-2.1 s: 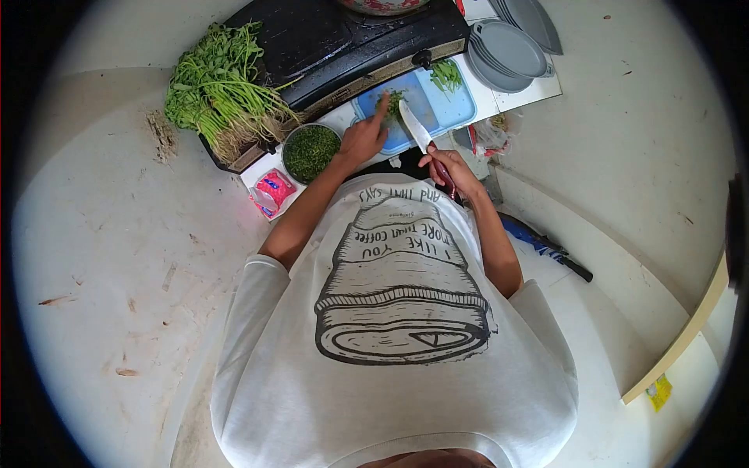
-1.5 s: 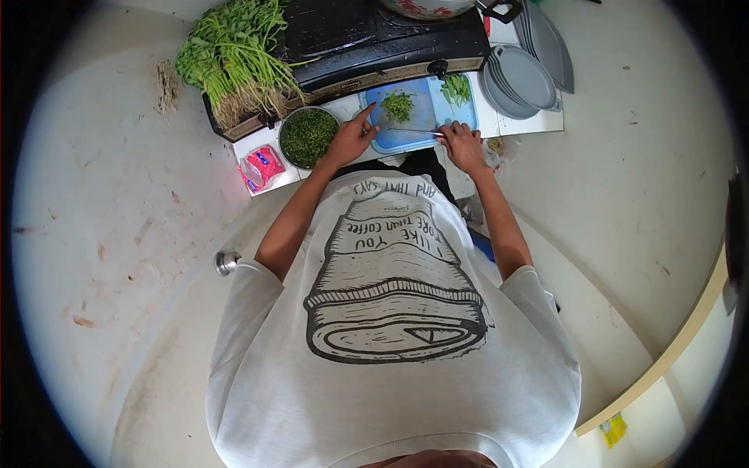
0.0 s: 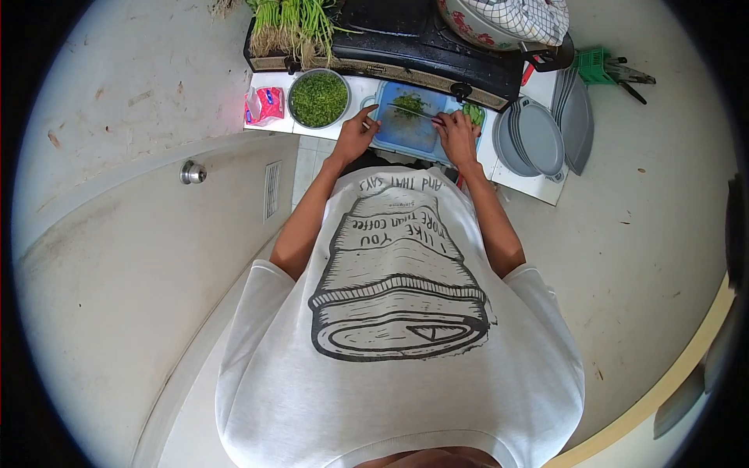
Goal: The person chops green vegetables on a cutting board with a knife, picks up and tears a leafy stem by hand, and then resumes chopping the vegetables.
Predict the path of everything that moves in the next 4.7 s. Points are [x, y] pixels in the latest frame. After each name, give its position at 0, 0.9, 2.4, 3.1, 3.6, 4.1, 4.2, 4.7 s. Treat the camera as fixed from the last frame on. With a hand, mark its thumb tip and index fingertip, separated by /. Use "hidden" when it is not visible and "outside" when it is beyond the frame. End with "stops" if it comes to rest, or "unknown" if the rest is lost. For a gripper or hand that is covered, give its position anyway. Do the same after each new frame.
knife with red handle: [426, 116] [465, 151] [479, 170] [479, 173] [482, 172] [496, 164] [506, 156] [513, 138]
leafy green stem: hidden hidden hidden hidden [473, 120] [467, 127] [467, 131] [479, 156]
left hand: [378, 125]/[376, 108] [420, 127]/[425, 109] [460, 126]/[469, 128] [459, 134]/[465, 135] [454, 131]/[464, 133] [475, 121]/[476, 120] [473, 125]/[475, 123] [481, 155]/[483, 152]
right hand: [437, 128]/[439, 118] [467, 166]/[476, 163] [476, 186]/[477, 190] [475, 188]/[478, 191] [476, 188]/[479, 191] [488, 172]/[488, 172] [488, 167]/[488, 167] [493, 156]/[490, 151]

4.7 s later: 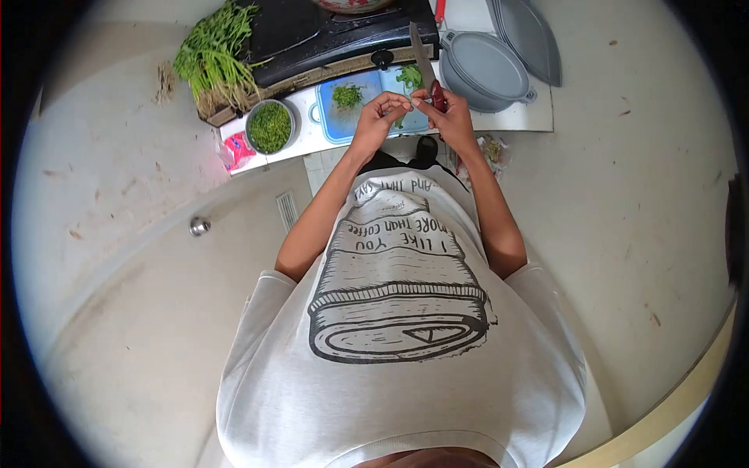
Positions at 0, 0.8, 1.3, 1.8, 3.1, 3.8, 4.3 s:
knife with red handle: [428, 75] [357, 77] [335, 90] [362, 120] [349, 126] stops
leafy green stem: [404, 110] [355, 127] [334, 136] [330, 129] stops
left hand: [407, 108]/[410, 105] [336, 155]/[337, 149] [334, 132]/[336, 126] stops
right hand: [413, 104]/[414, 99] [356, 112]/[361, 109] [337, 121]/[342, 116] [368, 140]/[378, 141] [359, 140]/[370, 134] stops

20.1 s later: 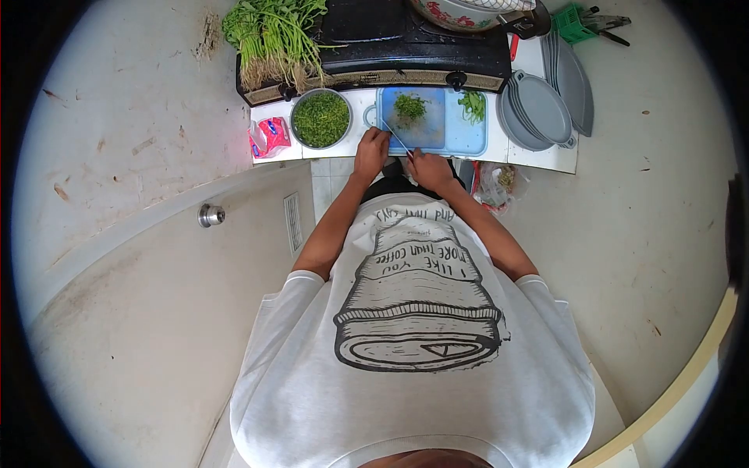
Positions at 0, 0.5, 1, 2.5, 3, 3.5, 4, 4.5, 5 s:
knife with red handle: [403, 144] [412, 132] [405, 141] [407, 138] [402, 141] [403, 141] [404, 142] [403, 144] [407, 136]
right hand: [408, 160]/[418, 159] [412, 145]/[422, 144] [410, 157]/[420, 154] [411, 154]/[421, 152] [404, 154]/[415, 152] [407, 156]/[417, 155] [409, 157]/[419, 155] [406, 157]/[417, 156] [411, 153]/[422, 152]

